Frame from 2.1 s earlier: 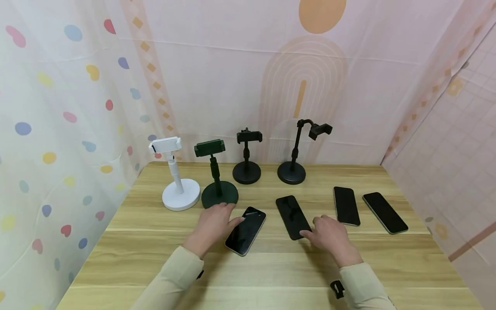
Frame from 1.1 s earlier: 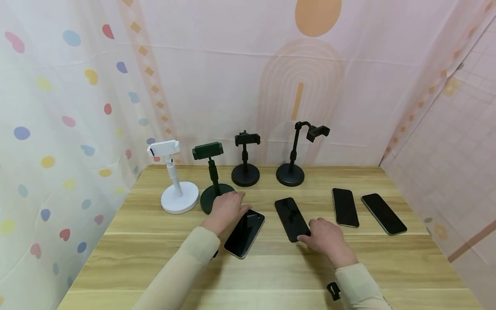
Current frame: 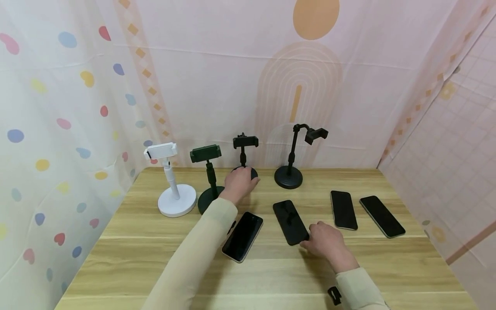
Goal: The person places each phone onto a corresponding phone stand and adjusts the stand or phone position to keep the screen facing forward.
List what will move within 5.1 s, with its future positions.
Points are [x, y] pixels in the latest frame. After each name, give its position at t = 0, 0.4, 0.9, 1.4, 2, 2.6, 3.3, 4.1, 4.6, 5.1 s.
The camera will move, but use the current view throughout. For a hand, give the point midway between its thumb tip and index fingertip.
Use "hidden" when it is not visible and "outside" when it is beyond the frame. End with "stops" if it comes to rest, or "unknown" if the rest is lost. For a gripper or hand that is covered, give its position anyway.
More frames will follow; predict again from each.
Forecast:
short black phone stand: [243, 161] [243, 161] [243, 161] [245, 162] [253, 168] [265, 176] [271, 179] stops
left hand: [243, 176] [240, 170] [237, 155] [236, 151] [242, 152] [254, 159] [262, 160] [262, 163] [256, 165] [256, 157]
right hand: [295, 239] [296, 240] [296, 239] [298, 240] [297, 240] [295, 239] [292, 236] [286, 232] stops

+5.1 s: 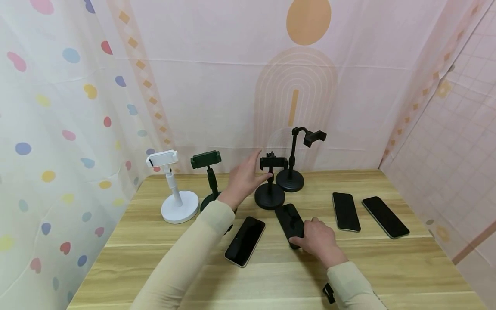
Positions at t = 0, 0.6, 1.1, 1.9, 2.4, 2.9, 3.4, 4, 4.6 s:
left hand: [255, 161] [265, 163] stops

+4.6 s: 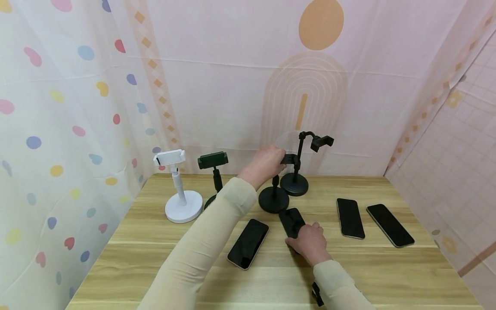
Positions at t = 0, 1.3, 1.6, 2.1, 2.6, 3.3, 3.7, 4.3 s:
black smartphone: [295, 228] [298, 226] [299, 225] [298, 221] [297, 215] [294, 211] [292, 206] [291, 199]
left hand: [272, 164] [275, 159] [274, 157] [269, 159] [263, 162] [260, 164] stops
right hand: [285, 238] [290, 235] [291, 235] [290, 232] [288, 229] [285, 223] [282, 217] [279, 209]

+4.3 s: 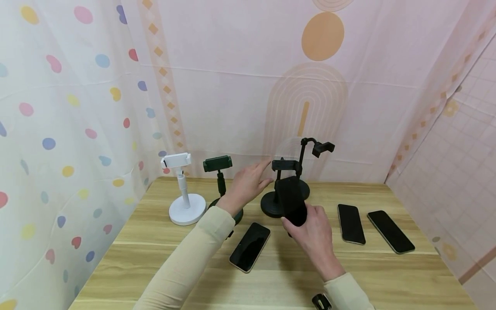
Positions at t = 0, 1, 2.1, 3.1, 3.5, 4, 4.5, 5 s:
short black phone stand: [277, 188] [277, 188] [274, 198] [275, 195] [276, 194] stops
black smartphone: [292, 201] [286, 186] [285, 171] [287, 167] stops
right hand: [281, 212] [274, 196] [273, 179] [274, 177] stops

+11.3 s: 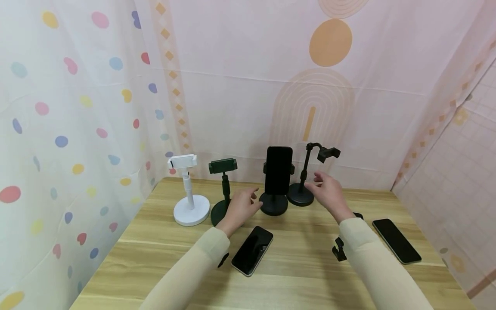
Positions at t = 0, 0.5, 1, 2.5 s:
left hand: [249, 194] [244, 217] [235, 234] [229, 240]
right hand: [298, 177] [312, 177] [326, 172] [312, 153]

